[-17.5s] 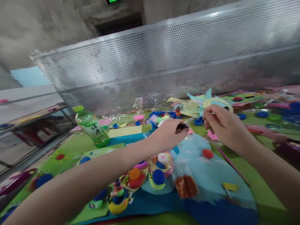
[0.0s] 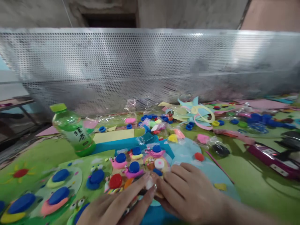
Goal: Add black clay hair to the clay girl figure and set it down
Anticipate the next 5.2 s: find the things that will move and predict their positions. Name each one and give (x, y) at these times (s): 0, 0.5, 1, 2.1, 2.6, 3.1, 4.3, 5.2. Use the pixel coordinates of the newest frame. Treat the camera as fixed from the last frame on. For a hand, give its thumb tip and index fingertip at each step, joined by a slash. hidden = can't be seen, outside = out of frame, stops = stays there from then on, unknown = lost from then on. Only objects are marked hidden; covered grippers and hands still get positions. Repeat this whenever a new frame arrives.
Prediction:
clay girl figure: (150, 183) (161, 166) (227, 175) (240, 182) (248, 173) stops
plastic bag of black clay: (219, 149) (219, 149) (219, 149) (219, 149) (219, 149) (225, 142) (190, 198) (201, 173)
right hand: (158, 192)/(155, 180) (170, 172)/(166, 159) (234, 185)/(226, 172) (249, 194)/(236, 176) (248, 166)/(254, 171) (220, 142)/(220, 139) (192, 214)/(185, 192) (210, 181)/(204, 167)

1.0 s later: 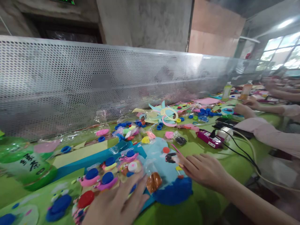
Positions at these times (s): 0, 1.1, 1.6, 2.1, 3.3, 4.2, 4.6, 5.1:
clay girl figure: (174, 158) (182, 160) (195, 154) stops
plastic bag of black clay: (180, 140) (180, 140) (180, 140) (182, 135) (152, 183) (164, 161) (157, 181) (153, 187)
left hand: (141, 191)/(151, 181) (157, 193)/(164, 176) unknown
right hand: (182, 165)/(178, 157) (190, 167)/(184, 158) (196, 149)/(200, 151) (179, 136)/(179, 133) (152, 196)/(147, 181) (162, 167)/(160, 158) (157, 190)/(153, 178) (149, 200)/(143, 186)

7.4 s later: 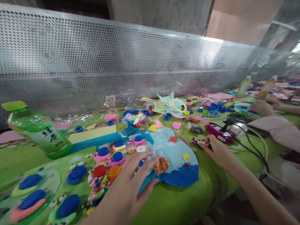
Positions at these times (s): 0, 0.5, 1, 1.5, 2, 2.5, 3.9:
clay girl figure: (202, 144) (171, 149) (104, 170) (79, 177) (75, 174) (77, 185) (78, 189)
small piece of black clay: hidden (183, 140) (129, 146) (122, 154) hidden hidden (97, 177)
left hand: (151, 177)/(160, 159) (152, 170)/(144, 145) (121, 190)/(107, 150) (99, 189)/(83, 155) (84, 175)/(89, 157) (86, 183)/(94, 171) (99, 192)/(88, 162)
right hand: (201, 142)/(207, 145) (170, 152)/(179, 145) (116, 182)/(127, 158) (103, 187)/(111, 167) (112, 143)/(104, 148) (107, 158)/(103, 159) (100, 176)/(91, 182)

